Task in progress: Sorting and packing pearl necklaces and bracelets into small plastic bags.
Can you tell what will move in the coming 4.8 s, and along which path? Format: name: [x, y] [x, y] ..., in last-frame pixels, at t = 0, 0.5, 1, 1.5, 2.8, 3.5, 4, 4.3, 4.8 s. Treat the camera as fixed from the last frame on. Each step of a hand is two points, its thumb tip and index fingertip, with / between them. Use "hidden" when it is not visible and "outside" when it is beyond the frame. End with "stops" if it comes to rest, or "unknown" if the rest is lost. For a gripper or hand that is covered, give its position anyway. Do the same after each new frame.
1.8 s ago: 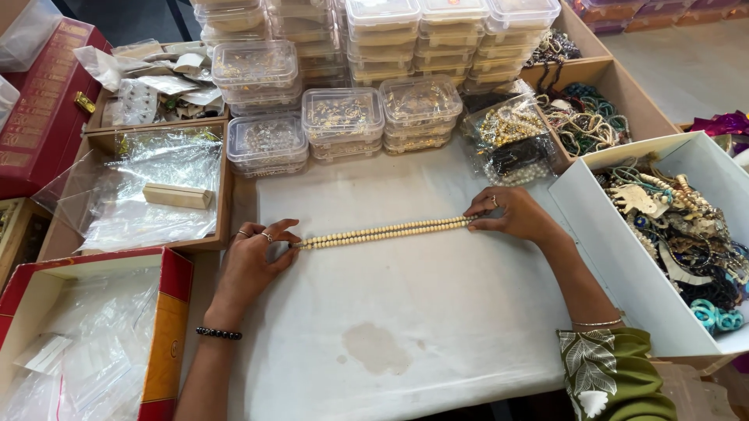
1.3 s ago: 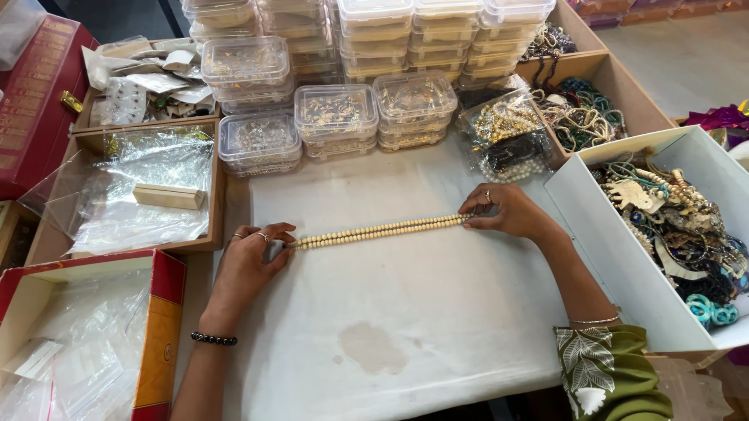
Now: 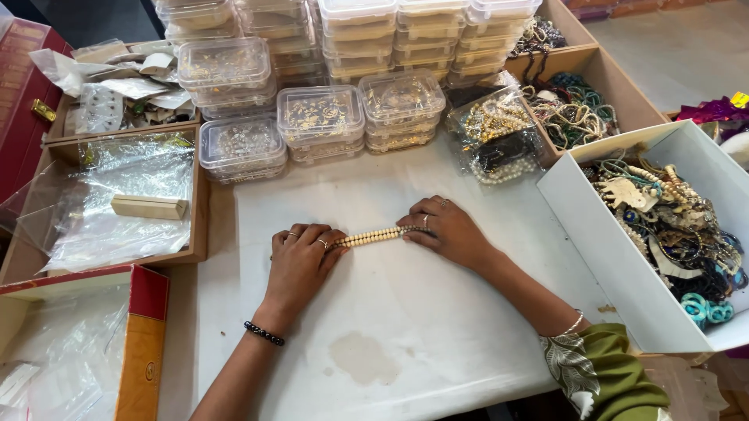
cream bead necklace: [374, 236] [375, 234] [375, 234] [367, 237] [380, 234] [380, 242] [405, 287] [359, 240] [390, 285]
left hand: [343, 249]/[340, 237] [328, 251]/[327, 239] [320, 253]/[319, 235] [345, 246]/[344, 235] [299, 238]/[302, 239] [309, 248]/[342, 257] [353, 268]/[411, 283] [303, 244]/[356, 219] [380, 285]/[398, 280]
right hand: [406, 239]/[402, 225] [424, 235]/[421, 221] [434, 234]/[431, 216] [392, 240]/[390, 226] [453, 206]/[453, 206] [448, 206]/[447, 197] [414, 243]/[412, 237] [416, 244]/[413, 236] [399, 276]/[392, 262]

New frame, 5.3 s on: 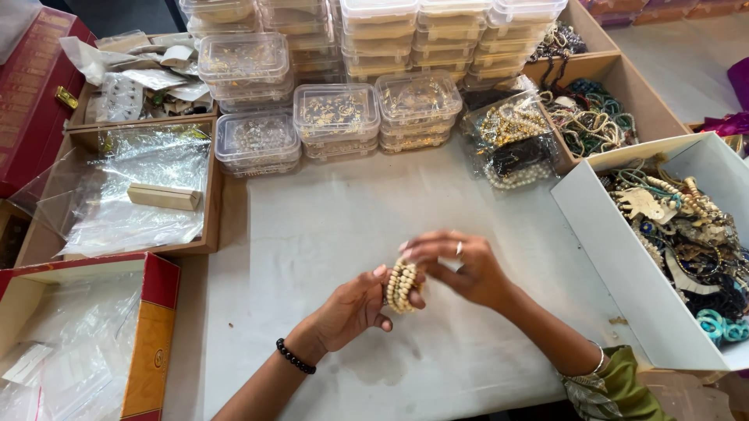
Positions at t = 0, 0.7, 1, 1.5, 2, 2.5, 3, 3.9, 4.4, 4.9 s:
cream bead necklace: [401, 287] [392, 295] [397, 283] [399, 283] [423, 248] [437, 245] [442, 236] [449, 230] [443, 232] [438, 232]
small clear plastic bag: hidden hidden hidden hidden hidden hidden [104, 123] [347, 238] [344, 237] [343, 244]
small wooden block: [164, 196] [164, 196] [164, 196] [164, 196] [164, 196] [109, 193] [126, 196] [166, 202] stops
left hand: [381, 268]/[416, 280] [391, 304]/[393, 284] [392, 291]/[396, 275] [389, 277]/[394, 270] [331, 231]/[327, 220] [168, 183]/[158, 182] [149, 129]/[145, 126] [368, 291]/[368, 270] [356, 281]/[354, 281] [363, 292]/[362, 288]
right hand: [419, 272]/[408, 256] [405, 314]/[387, 235] [395, 310]/[381, 242] [417, 277]/[399, 253] [467, 230]/[440, 236] [483, 224]/[462, 240] [487, 217]/[468, 230] [491, 217]/[471, 222] [479, 220]/[459, 224] [472, 224]/[452, 227]

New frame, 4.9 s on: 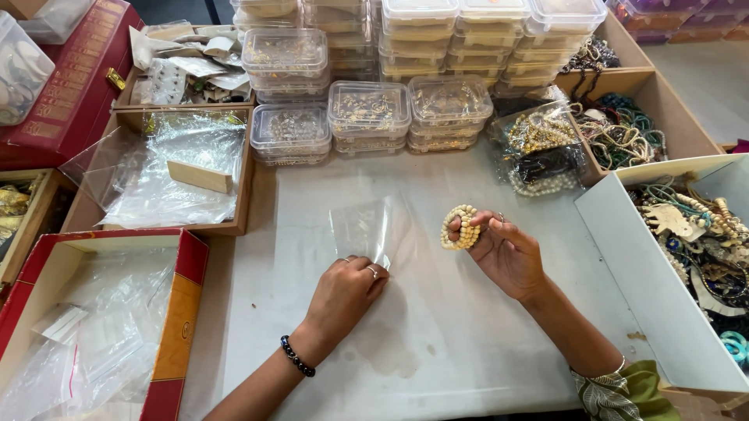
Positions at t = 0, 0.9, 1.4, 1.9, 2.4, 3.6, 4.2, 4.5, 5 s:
small clear plastic bag: [365, 233] [387, 250] [385, 251] [367, 244] [376, 243] [385, 247] [389, 246] [389, 245] [396, 248]
left hand: [381, 281]/[380, 277] [389, 303]/[390, 269] [401, 303]/[392, 275] [385, 281]/[382, 277] [384, 280]/[380, 269] [398, 300]/[408, 281] [379, 293]/[384, 281] [398, 307]/[391, 285] [381, 292]/[393, 274]

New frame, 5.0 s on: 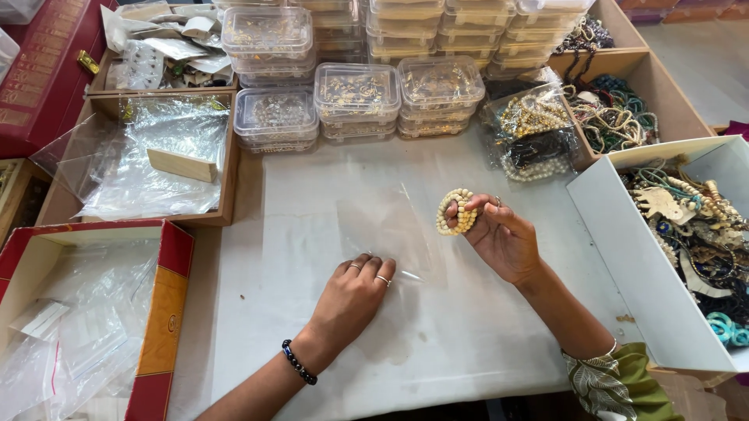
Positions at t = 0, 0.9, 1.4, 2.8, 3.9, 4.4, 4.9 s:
cream bead necklace: [456, 212] [465, 205] [472, 206] [467, 235] [362, 227] [360, 231] [363, 234]
small clear plastic bag: [389, 236] [387, 245] [386, 224] [388, 227] [308, 221] [297, 217] [293, 200]
left hand: [374, 281]/[385, 263] [390, 281]/[379, 281] [393, 266]/[374, 267] [384, 270]/[398, 243] [349, 239]/[355, 221] [342, 229]/[340, 223] [350, 223]/[349, 218]
right hand: [491, 207]/[470, 209] [493, 214]/[475, 212] [500, 214]/[478, 210] [476, 230]/[459, 215] [362, 256]/[346, 241] [345, 291]/[343, 252] [337, 318]/[325, 276]

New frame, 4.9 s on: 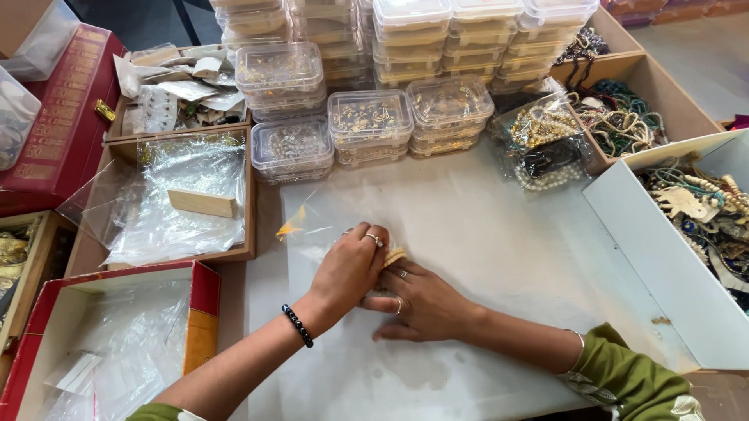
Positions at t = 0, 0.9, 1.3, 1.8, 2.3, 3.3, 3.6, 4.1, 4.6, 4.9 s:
cream bead necklace: [393, 256] [383, 255] [379, 253] hidden hidden [350, 216] [349, 213] [378, 210] [436, 203] [412, 218]
small clear plastic bag: [322, 228] [337, 223] [334, 224] [344, 217] [340, 208] [346, 214] [342, 214] [376, 198] [410, 193] [396, 180]
left hand: [379, 246]/[378, 241] [364, 243]/[363, 238] [367, 239]/[367, 235] [376, 257]/[381, 241] [362, 237]/[360, 227] [347, 253]/[363, 231] [350, 247]/[364, 232] [339, 192]/[335, 190] [411, 259]/[398, 194] [420, 228]/[419, 213]
right hand: [376, 342]/[360, 301] [391, 284]/[383, 265] [372, 316]/[366, 265] [370, 310]/[379, 266] [355, 284]/[361, 251] [395, 252]/[389, 218] [388, 250]/[386, 213] [418, 180]/[423, 169] [432, 156]/[436, 110] [451, 182]/[445, 135]

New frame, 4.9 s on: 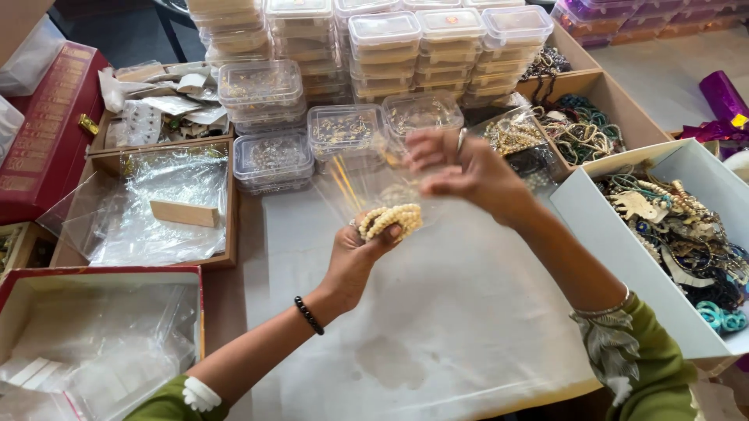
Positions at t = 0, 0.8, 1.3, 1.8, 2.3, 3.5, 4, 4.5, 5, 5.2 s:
cream bead necklace: [390, 221] [426, 270] [423, 259] [425, 258] [422, 255] [445, 247] [508, 100] stops
small clear plastic bag: [374, 187] [425, 240] [418, 236] [417, 232] [417, 228] [441, 241] [507, 100] [514, 103] stops
tangled bunch of beaded necklaces: hidden hidden hidden hidden hidden hidden hidden hidden [666, 221] [710, 209]
left hand: [397, 230]/[397, 217] [381, 248]/[396, 249] [376, 251]/[381, 247] [376, 255]/[376, 242] [375, 255]/[373, 243] [374, 248]/[380, 251] [393, 266]/[397, 261] [385, 272]/[391, 268] [396, 262]/[405, 263] [399, 262]/[409, 265]
right hand: [421, 186]/[415, 145] [434, 248]/[428, 245] [445, 229]/[435, 239] [449, 226]/[464, 218] [450, 231]/[449, 221] [459, 193]/[456, 196] [530, 83]/[522, 81] [550, 88]/[550, 81] [652, 228]/[647, 190] [736, 212]/[733, 175]

